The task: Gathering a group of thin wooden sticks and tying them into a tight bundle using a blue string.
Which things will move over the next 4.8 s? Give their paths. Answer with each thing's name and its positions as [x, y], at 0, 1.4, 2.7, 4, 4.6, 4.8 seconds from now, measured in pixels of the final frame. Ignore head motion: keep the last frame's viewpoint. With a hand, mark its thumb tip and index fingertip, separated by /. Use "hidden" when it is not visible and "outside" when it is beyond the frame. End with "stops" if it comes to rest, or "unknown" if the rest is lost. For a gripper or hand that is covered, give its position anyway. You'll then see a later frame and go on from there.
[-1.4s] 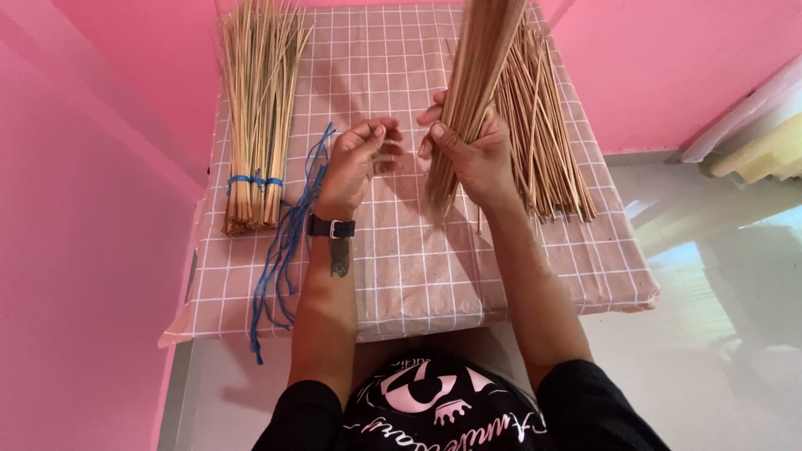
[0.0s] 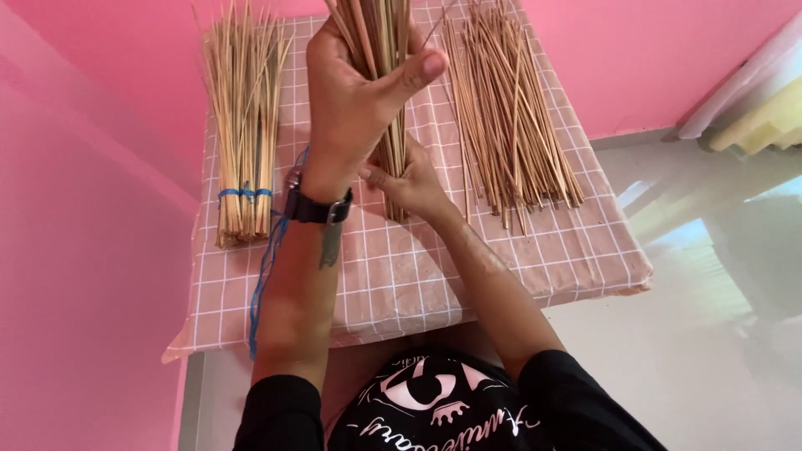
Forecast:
bundle of thin wooden sticks: [380, 69] [388, 86] [392, 78] [408, 77] [447, 66] [481, 71]
left hand: [444, 54]/[419, 51] [431, 86]/[417, 59] [446, 82]/[424, 76] [433, 214]/[431, 173] [444, 191]/[432, 191] [437, 177]/[428, 187]
right hand: [360, 168]/[375, 155] [345, 171]/[365, 140] [362, 154]/[370, 169] [363, 127]/[383, 147] [384, 116]/[405, 145] [411, 100]/[423, 131]

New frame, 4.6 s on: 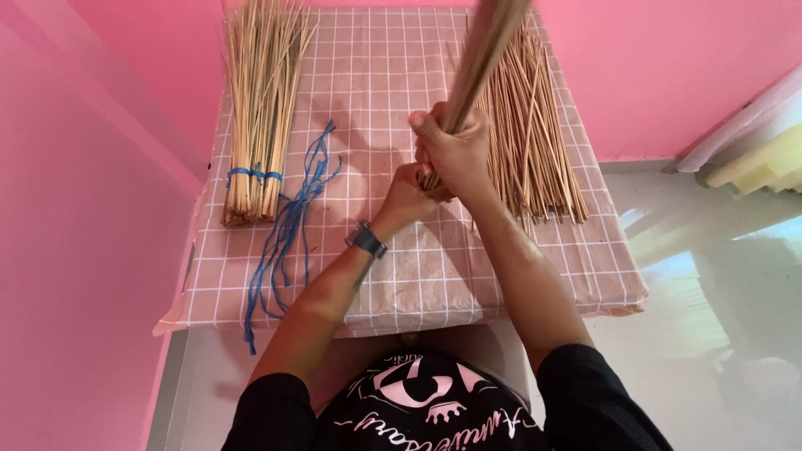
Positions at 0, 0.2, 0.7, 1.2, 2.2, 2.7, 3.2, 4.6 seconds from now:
bundle of thin wooden sticks: [476, 69] [510, 77] [598, 124] [587, 203] [459, 241] [451, 229] [476, 215] [471, 249]
blue string: hidden hidden hidden hidden [354, 98] [365, 173] [424, 105] [420, 139]
tangle of blue strings: [286, 228] [286, 228] [286, 228] [286, 228] [309, 207] [328, 237] stops
left hand: [456, 193]/[445, 191] [451, 178]/[441, 187] [429, 180]/[420, 168] [420, 187]/[415, 178] [333, 95]/[337, 85] [380, 140]/[389, 122] [342, 189]/[343, 185] [392, 103]/[395, 113]
right hand: [412, 110]/[428, 141] [442, 97]/[449, 128] [420, 169]/[422, 163] [457, 187]/[437, 158] [404, 175]/[391, 146] [403, 155]/[397, 114] [433, 153]/[429, 107] [424, 187]/[413, 143]

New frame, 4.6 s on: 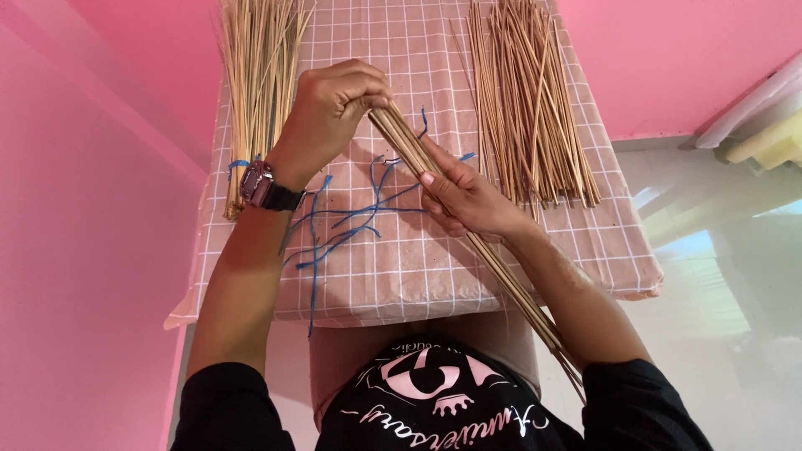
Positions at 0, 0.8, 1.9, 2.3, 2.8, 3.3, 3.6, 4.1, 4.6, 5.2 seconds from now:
bundle of thin wooden sticks: [476, 241] [514, 216] [526, 248] [541, 249] [558, 254] [522, 277] [524, 269] [546, 288] [490, 265] [459, 234]
blue string: [421, 128] [456, 111] [441, 150] [452, 160] [421, 219] [418, 194] [435, 171] [432, 218] [431, 146] [410, 115]
left hand: [389, 91]/[393, 101] [388, 164]/[384, 141] [432, 164]/[431, 171] [447, 173]/[435, 180] [419, 211]/[415, 209] [427, 196]/[422, 190] [435, 178]/[429, 183] [436, 205]/[424, 210] [427, 144]/[428, 136] [399, 112]/[397, 119]
right hand: [426, 178]/[414, 131] [488, 128]/[487, 77] [460, 186]/[440, 146] [472, 212]/[440, 178] [459, 239]/[424, 206] [442, 228]/[424, 189] [457, 195]/[444, 161] [461, 238]/[436, 218] [452, 171]/[427, 151] [428, 141]/[418, 132]

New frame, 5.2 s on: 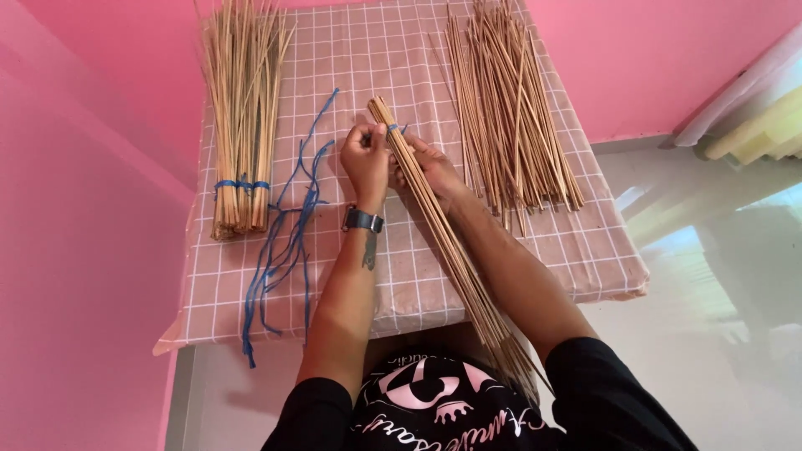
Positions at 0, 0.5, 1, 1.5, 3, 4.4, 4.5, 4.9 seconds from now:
blue string: [392, 129] [396, 128] [403, 122] [405, 134] [394, 146] stops
left hand: [381, 127]/[380, 134] [383, 126]/[382, 133] [386, 125]/[385, 134] [386, 129]/[386, 137] [407, 145]/[402, 142] [392, 144]/[383, 140] [381, 142]/[382, 142] [398, 151]/[394, 138]
right hand: [412, 154]/[401, 146] [408, 126]/[402, 140] [419, 116]/[410, 117] [426, 111]/[416, 124] [401, 127]/[396, 131] [386, 157]/[385, 145] [389, 152]/[387, 143] [394, 144]/[392, 141]

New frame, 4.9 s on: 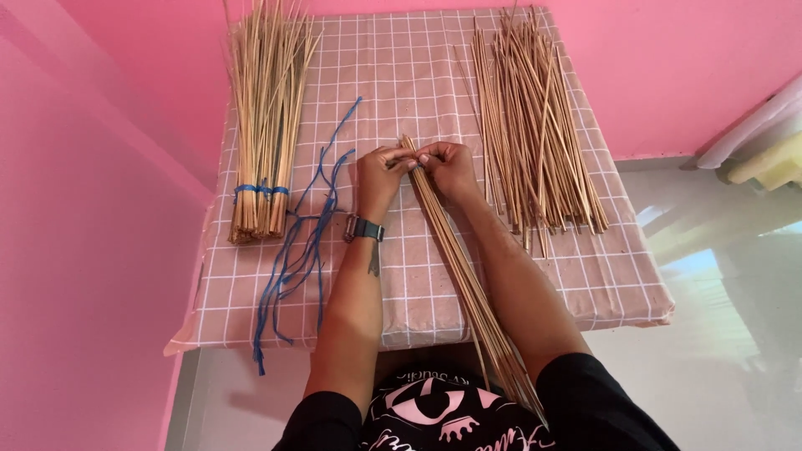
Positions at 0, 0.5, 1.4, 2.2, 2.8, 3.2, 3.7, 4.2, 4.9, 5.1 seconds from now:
bundle of thin wooden sticks: [461, 273] [461, 273] [460, 275] [458, 272] [459, 271] [459, 272] [457, 269] [454, 265] stops
left hand: [420, 164]/[417, 150] [417, 166]/[414, 167] [419, 161]/[415, 165] [409, 169]/[408, 166] [409, 171]/[411, 167] [413, 161]/[412, 164] [405, 159]/[414, 160] [402, 151]/[409, 140] [399, 155]/[399, 153] [396, 156]/[394, 155]

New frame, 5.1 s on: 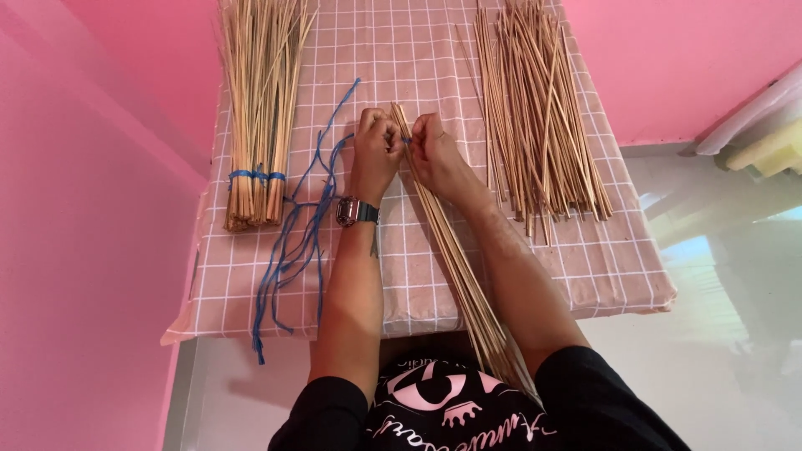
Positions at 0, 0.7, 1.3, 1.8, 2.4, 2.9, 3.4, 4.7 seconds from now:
right hand: [418, 152]/[416, 130] [410, 148]/[412, 144] [402, 140]/[404, 144] [410, 148]/[411, 150] [412, 138]/[413, 137] [406, 140]/[409, 140] [416, 137]/[421, 125] [397, 144]/[400, 146]

